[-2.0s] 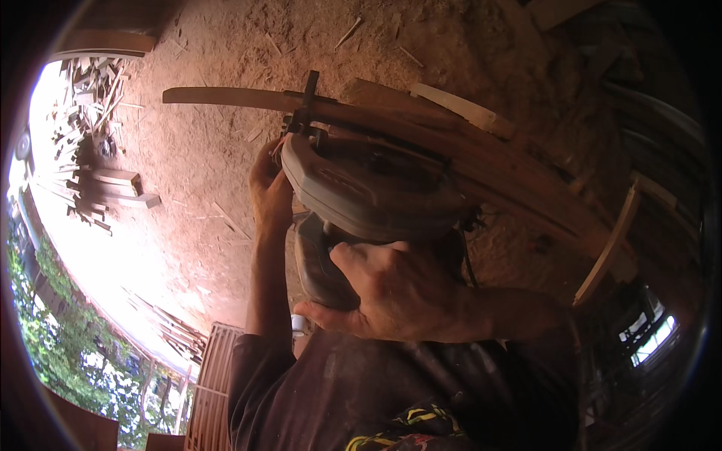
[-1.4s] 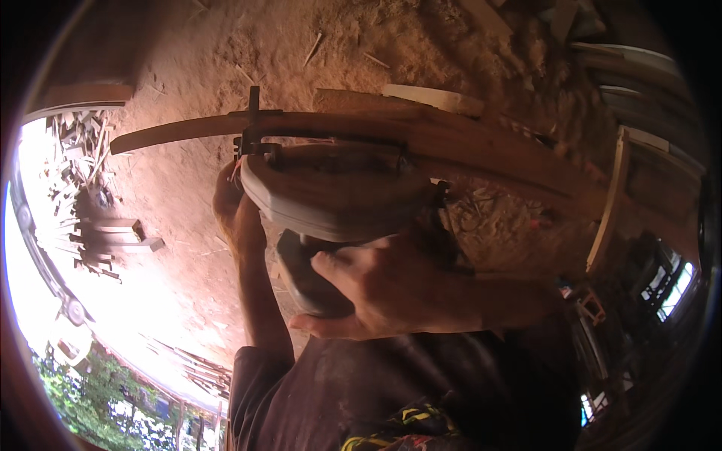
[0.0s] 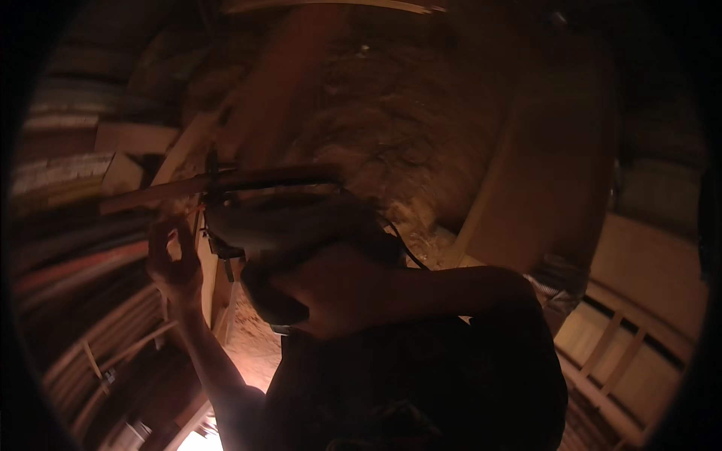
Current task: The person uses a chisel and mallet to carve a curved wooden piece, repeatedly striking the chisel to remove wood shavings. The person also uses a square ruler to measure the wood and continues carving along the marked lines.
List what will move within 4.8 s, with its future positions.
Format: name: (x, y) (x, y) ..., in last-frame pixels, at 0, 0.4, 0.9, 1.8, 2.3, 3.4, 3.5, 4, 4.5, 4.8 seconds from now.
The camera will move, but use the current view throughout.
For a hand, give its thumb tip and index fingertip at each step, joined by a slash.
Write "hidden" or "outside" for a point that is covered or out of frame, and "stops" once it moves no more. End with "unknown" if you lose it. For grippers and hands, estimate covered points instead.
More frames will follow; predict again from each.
teal circular saw with wooden guide: (293, 235) (398, 189) (425, 215) (403, 156) (387, 159) (312, 312) (305, 313) (311, 298) stops
left hand: (182, 223)/(179, 217) (358, 116)/(368, 109) (254, 143)/(257, 134) (368, 315)/(370, 311) (437, 295)/(438, 291) (392, 291)/(389, 302) (390, 294)/(389, 300) (380, 298)/(384, 296) (382, 295)/(391, 291) (379, 312)/(380, 308)
right hand: (293, 320)/(285, 290) (364, 238)/(378, 211) (415, 220)/(430, 202) (414, 152)/(417, 142) (391, 156)/(389, 148) (318, 302)/(310, 297) (310, 303)/(304, 300) (319, 283)/(308, 287) (354, 194)/(351, 184) (376, 201)/(375, 189)

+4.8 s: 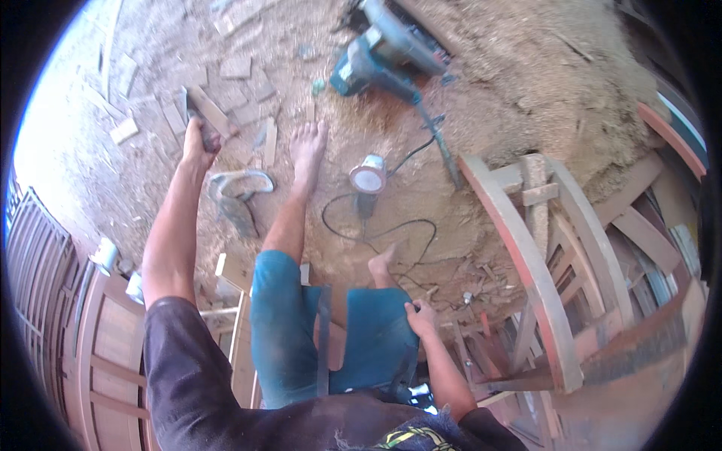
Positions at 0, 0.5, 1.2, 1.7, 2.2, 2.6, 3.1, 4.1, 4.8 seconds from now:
dark hatchet (mallet): (195, 118) (394, 311) (479, 413) (509, 402) (520, 392) (521, 384) (520, 394) (520, 430) (530, 437)
wide chisel with frayed wooden handle: hidden hidden hidden hidden hidden (582, 346) (585, 410) (535, 413) (548, 413)
left hand: (196, 121)/(200, 125) (331, 300)/(317, 259) (457, 386)/(466, 372) (570, 400)/(580, 395) (546, 317)/(557, 297) (568, 353)/(577, 339) (574, 410)/(585, 409) (530, 416)/(542, 415) (544, 414)/(552, 417)
right hand: (405, 303)/(410, 301) (387, 324)/(376, 314) (471, 375)/(465, 371) (509, 370)/(503, 364) (505, 364)/(497, 360) (506, 361)/(496, 357) (507, 370)/(502, 363) (510, 401)/(506, 399) (523, 407)/(520, 408)

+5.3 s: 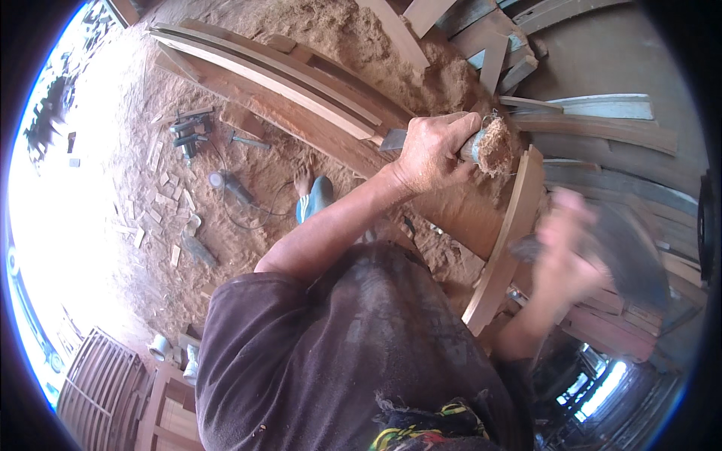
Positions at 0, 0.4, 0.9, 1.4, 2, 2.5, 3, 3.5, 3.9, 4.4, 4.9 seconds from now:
dark hatchet (mallet): (604, 254) (593, 222) (526, 252) (523, 234) (649, 259) (546, 189) (473, 221) (450, 210) (464, 206) stops
wide chisel with frayed wooden handle: (451, 143) (451, 144) (478, 173) (457, 152) (441, 126) (447, 149) (424, 172) (417, 49) (484, 112) (495, 197) (504, 209)
left hand: (469, 157)/(468, 136) (464, 158)/(469, 141) (489, 199)/(505, 179) (479, 169)/(487, 145) (465, 134)/(461, 113) (474, 171)/(480, 148) (441, 190)/(452, 178) (457, 67)/(441, 49) (502, 149)/(502, 107) (352, 132)/(348, 123) (337, 82)/(338, 78)
right hand: (574, 199)/(570, 208) (548, 178)/(548, 189) (505, 238)/(508, 246) (492, 227)/(499, 233) (579, 175)/(587, 171) (517, 179)/(523, 177) (454, 221)/(457, 225) (429, 214)/(444, 218) (440, 172)/(454, 145) (479, 181)/(472, 186) (498, 194)/(489, 197)

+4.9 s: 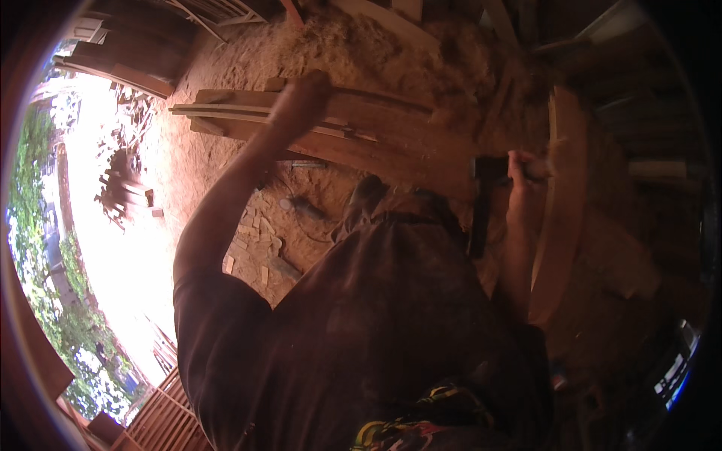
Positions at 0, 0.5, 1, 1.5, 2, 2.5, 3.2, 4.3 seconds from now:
wide chisel with frayed wooden handle: (528, 169) (487, 128) (338, 108) (314, 135) (341, 103) (334, 95) (452, 160) (511, 172)
left hand: (321, 100)/(322, 96) (290, 130)/(276, 102) (304, 129)/(284, 102) (306, 130)/(286, 102) (307, 130)/(288, 104) (309, 128)/(289, 100) (365, 144)/(368, 141) (288, 119)/(299, 116)
right hand: (514, 153)/(508, 159) (481, 99)/(472, 114) (312, 100)/(332, 112) (290, 132)/(313, 135) (313, 87)/(329, 100) (312, 78)/(329, 96) (452, 130)/(450, 143) (508, 142)/(504, 154)

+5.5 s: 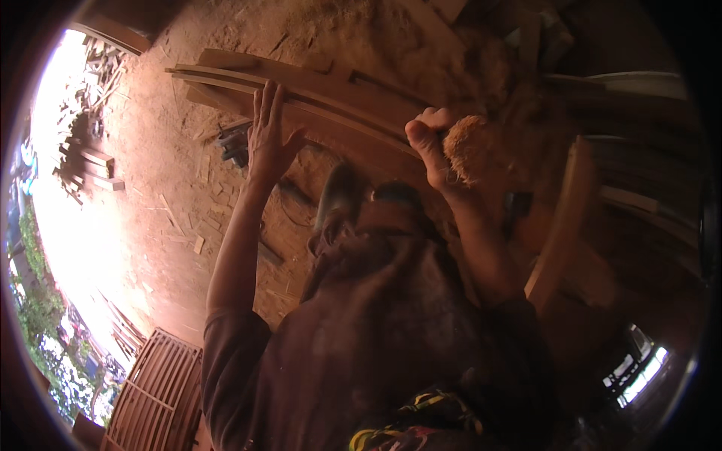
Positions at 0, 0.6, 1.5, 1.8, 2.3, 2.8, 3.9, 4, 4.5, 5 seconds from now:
wide chisel with frayed wooden handle: (449, 142) (442, 179) (540, 196) (521, 213) (551, 186) (459, 125) (501, 221) (487, 215) (487, 230) (446, 101)
left hand: (301, 129)/(278, 84) (303, 135)/(281, 84) (426, 200)/(434, 149) (501, 214)/(518, 180) (363, 142)/(347, 88) (357, 129)/(341, 88) (505, 234)/(512, 213) (490, 230)/(499, 208) (494, 249)/(509, 227) (487, 73)/(475, 83)
right hand: (402, 126)/(414, 134) (407, 138)/(419, 147) (560, 199)/(553, 167) (556, 229)/(555, 190) (552, 165)/(529, 166) (417, 125)/(418, 112) (520, 294)/(544, 225) (497, 253)/(520, 226) (516, 261)/(529, 248) (486, 216)/(507, 211)

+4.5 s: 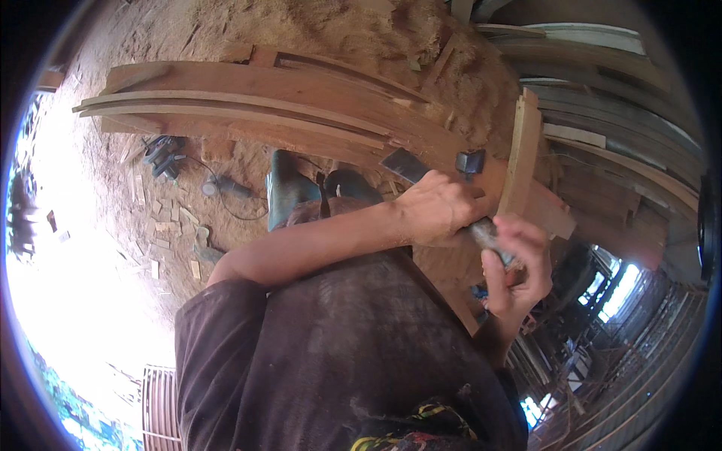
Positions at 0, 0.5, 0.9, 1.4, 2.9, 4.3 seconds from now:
dark hatchet (mallet): (469, 167) (456, 164) (467, 157) (508, 159) (538, 165) (510, 174)
wide chisel with frayed wooden handle: (460, 214) (415, 93) (402, 98) (388, 105) (443, 138) (434, 136)
left hand: (466, 227)/(479, 204) (466, 59)/(447, 69) (438, 52)/(423, 80) (424, 62)/(404, 91) (462, 144)/(465, 135) (448, 141)/(454, 133)
right hand: (498, 247)/(511, 235) (440, 178)/(460, 169) (462, 172)/(464, 163) (492, 172)/(494, 171) (516, 172)/(520, 166) (483, 180)/(485, 175)

